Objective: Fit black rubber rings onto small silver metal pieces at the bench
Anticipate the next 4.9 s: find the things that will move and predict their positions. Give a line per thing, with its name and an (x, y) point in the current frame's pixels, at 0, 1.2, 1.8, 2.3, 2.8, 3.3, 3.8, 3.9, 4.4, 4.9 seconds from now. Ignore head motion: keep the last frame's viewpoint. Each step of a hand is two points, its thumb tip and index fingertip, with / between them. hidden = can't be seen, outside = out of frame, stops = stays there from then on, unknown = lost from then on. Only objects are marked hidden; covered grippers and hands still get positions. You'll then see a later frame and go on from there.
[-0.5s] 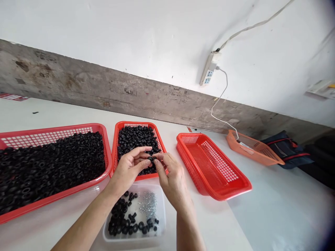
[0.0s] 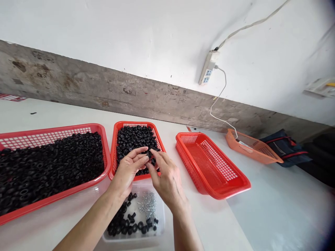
black rubber ring: (150, 156) (151, 159) (152, 159) (153, 162) (155, 166) (155, 166) (151, 162) (152, 162) (151, 162) (150, 160)
left hand: (150, 156)/(148, 148) (155, 159)/(155, 159) (155, 158)/(157, 165) (151, 156)/(154, 164) (157, 169)/(158, 165) (156, 162)/(160, 162) (151, 162)/(156, 162) (152, 162)/(157, 162) (152, 163)/(154, 161) (150, 159)/(154, 159)
right hand: (151, 161)/(149, 150) (147, 161)/(146, 150) (149, 161)/(148, 150) (150, 161)/(148, 156) (150, 167)/(148, 159) (147, 166)/(146, 156) (153, 163)/(146, 157) (153, 163)/(147, 157) (154, 161)/(146, 157) (151, 162)/(145, 155)

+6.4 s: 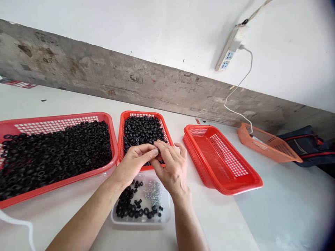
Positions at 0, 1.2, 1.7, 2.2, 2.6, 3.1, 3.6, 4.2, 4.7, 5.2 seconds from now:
left hand: (161, 152)/(165, 153) (158, 148)/(159, 160) (163, 160)/(161, 153) (161, 154)/(164, 155) (159, 153)/(160, 155) (159, 155)/(163, 156) (159, 151)/(160, 150) (160, 155)/(163, 159) (162, 157)/(166, 160) (164, 158)/(166, 155)
right hand: (153, 153)/(152, 144) (155, 151)/(154, 149) (155, 155)/(154, 147) (152, 155)/(152, 145) (153, 156)/(152, 144) (160, 152)/(155, 150) (152, 156)/(153, 144) (157, 154)/(155, 147) (158, 156)/(156, 152) (156, 157)/(156, 150)

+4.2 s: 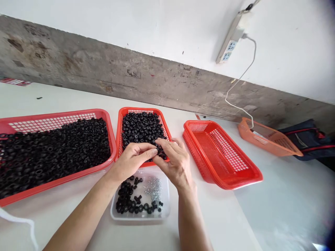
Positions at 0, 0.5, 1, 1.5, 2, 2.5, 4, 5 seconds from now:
left hand: (159, 151)/(162, 156) (161, 153)/(165, 156) (162, 155)/(165, 151) (163, 152)/(164, 153) (163, 153)/(166, 157) (161, 148)/(165, 155) (162, 150)/(166, 150) (109, 133)/(116, 144)
right hand: (155, 151)/(153, 143) (156, 153)/(154, 148) (155, 153)/(154, 147) (154, 153)/(153, 145) (154, 153)/(153, 146) (155, 152)/(155, 144) (156, 150)/(153, 141) (173, 142)/(171, 141)

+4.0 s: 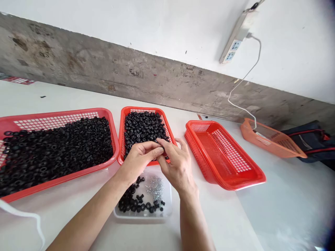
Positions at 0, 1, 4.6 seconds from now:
left hand: (166, 149)/(169, 150) (114, 132)/(120, 143) (189, 190)/(181, 190)
right hand: (159, 150)/(156, 141) (176, 142)/(174, 141) (158, 166)/(139, 179)

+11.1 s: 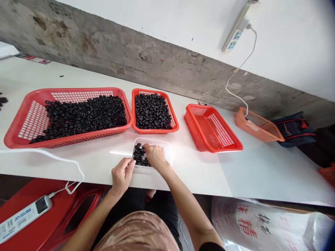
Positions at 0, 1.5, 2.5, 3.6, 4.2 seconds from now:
black rubber ring: hidden (143, 171) (142, 168) (146, 172) (149, 176)
left hand: (134, 162)/(135, 165) (145, 173)/(144, 169) (145, 169)/(144, 165) (146, 170)/(145, 171) (149, 176)/(147, 174)
right hand: (147, 149)/(144, 148) (165, 161)/(162, 161) (154, 155)/(151, 154) (152, 176)/(152, 172) (154, 178)/(151, 178)

